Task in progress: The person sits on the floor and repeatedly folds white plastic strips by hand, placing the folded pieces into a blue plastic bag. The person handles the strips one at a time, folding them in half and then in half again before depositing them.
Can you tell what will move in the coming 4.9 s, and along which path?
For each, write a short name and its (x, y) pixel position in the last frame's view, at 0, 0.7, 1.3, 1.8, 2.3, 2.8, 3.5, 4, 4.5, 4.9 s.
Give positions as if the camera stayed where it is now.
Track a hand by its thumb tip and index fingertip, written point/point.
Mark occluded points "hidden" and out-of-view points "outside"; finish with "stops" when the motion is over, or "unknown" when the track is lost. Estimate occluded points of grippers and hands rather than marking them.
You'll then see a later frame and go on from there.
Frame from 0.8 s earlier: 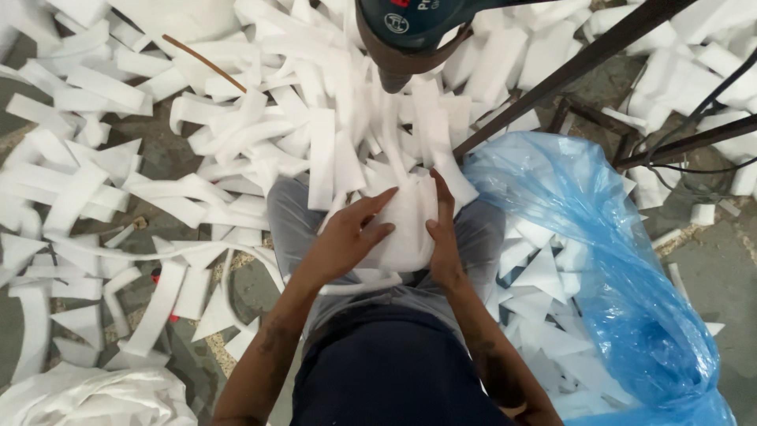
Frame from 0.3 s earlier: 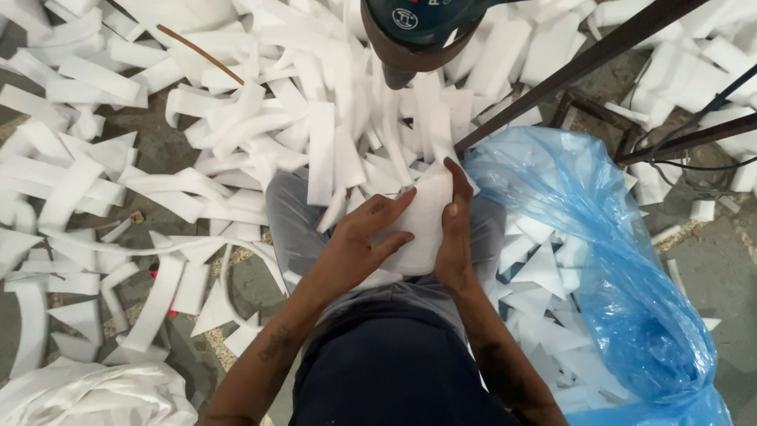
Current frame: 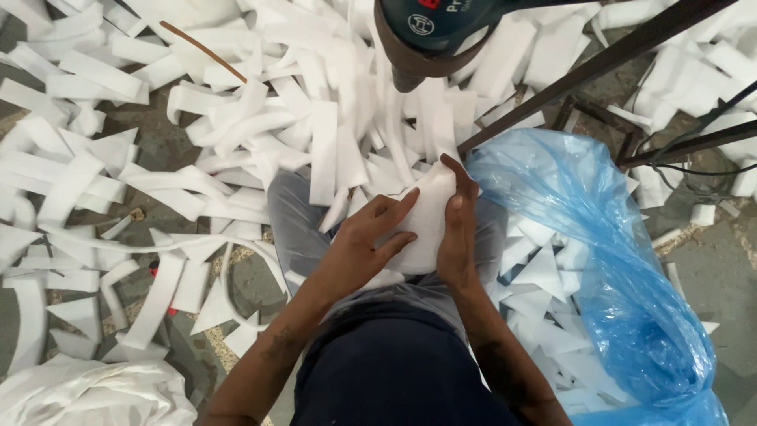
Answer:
folded white foam piece: (423, 221) (397, 149) (415, 202) (409, 232) hidden hidden hidden hidden hidden hidden
long narrow white foam strip: hidden hidden hidden hidden hidden hidden (411, 252) (393, 249) (393, 270) (398, 267)
white foam triangle: hidden hidden hidden hidden hidden hidden (508, 239) (431, 208) (435, 220) (442, 220)
left hand: (413, 240)/(418, 190) (383, 146)/(383, 97) (405, 215)/(410, 176) (391, 203)/(384, 192) (347, 175)/(300, 149) (337, 205)/(331, 183) (447, 227)/(444, 231) (408, 196)/(415, 172) (412, 205)/(422, 176) (415, 202)/(430, 177)
right hand: (459, 197)/(446, 159) (429, 103)/(410, 76) (438, 180)/(432, 141) (433, 250)/(433, 226) unknown

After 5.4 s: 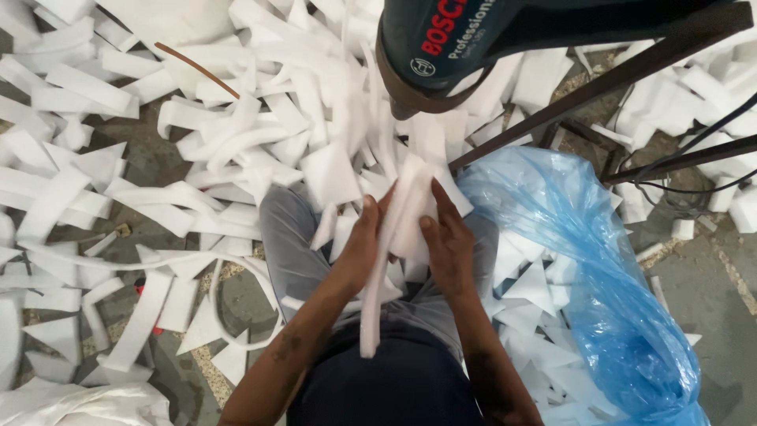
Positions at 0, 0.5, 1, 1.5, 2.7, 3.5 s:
long narrow white foam strip: (382, 254) (367, 200) (381, 262) (347, 244) (369, 267) (382, 273)
white foam triangle: (414, 219) (399, 164) (411, 234) (376, 252) (400, 287) (400, 303)
white foam triangle: hidden hidden hidden hidden (472, 258) (414, 244)
left hand: (370, 198)/(403, 183) (342, 121)/(387, 103) (396, 240)/(394, 193) (352, 190)/(376, 202) (386, 209)/(394, 187) (381, 208)/(401, 185)
right hand: (421, 217)/(437, 183) (413, 150)/(418, 133) (411, 245)/(426, 206) (387, 271)/(372, 261) (490, 261)/(501, 232) (421, 234)/(429, 200)

